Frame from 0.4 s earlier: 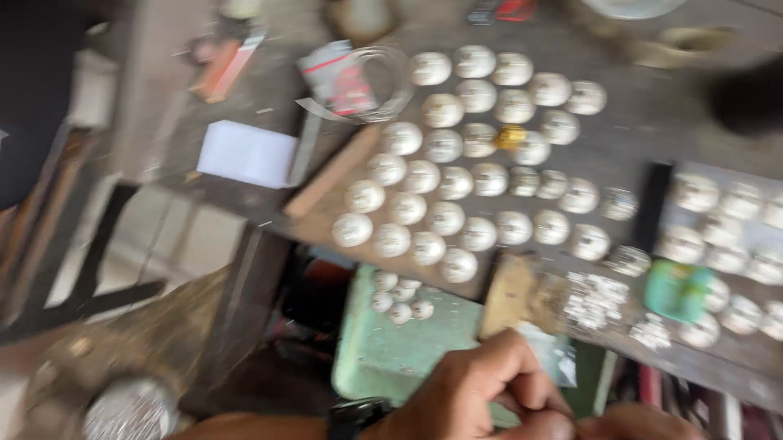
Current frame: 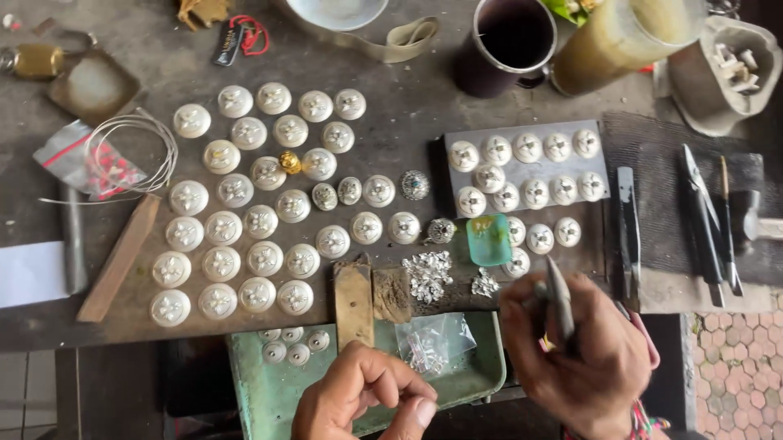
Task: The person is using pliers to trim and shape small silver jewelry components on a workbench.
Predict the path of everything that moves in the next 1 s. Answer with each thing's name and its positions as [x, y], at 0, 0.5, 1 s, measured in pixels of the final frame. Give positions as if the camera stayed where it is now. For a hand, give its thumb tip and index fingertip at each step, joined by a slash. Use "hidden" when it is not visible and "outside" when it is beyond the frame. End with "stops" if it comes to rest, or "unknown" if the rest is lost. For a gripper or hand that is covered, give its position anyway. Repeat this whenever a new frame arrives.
metal pliers: [559, 303] [489, 289] [450, 269]
left hand: [426, 399]/[392, 414] [433, 409]/[398, 422] [435, 415]/[400, 427]
right hand: [511, 296]/[528, 303] [480, 298]/[515, 316] [464, 297]/[483, 292]

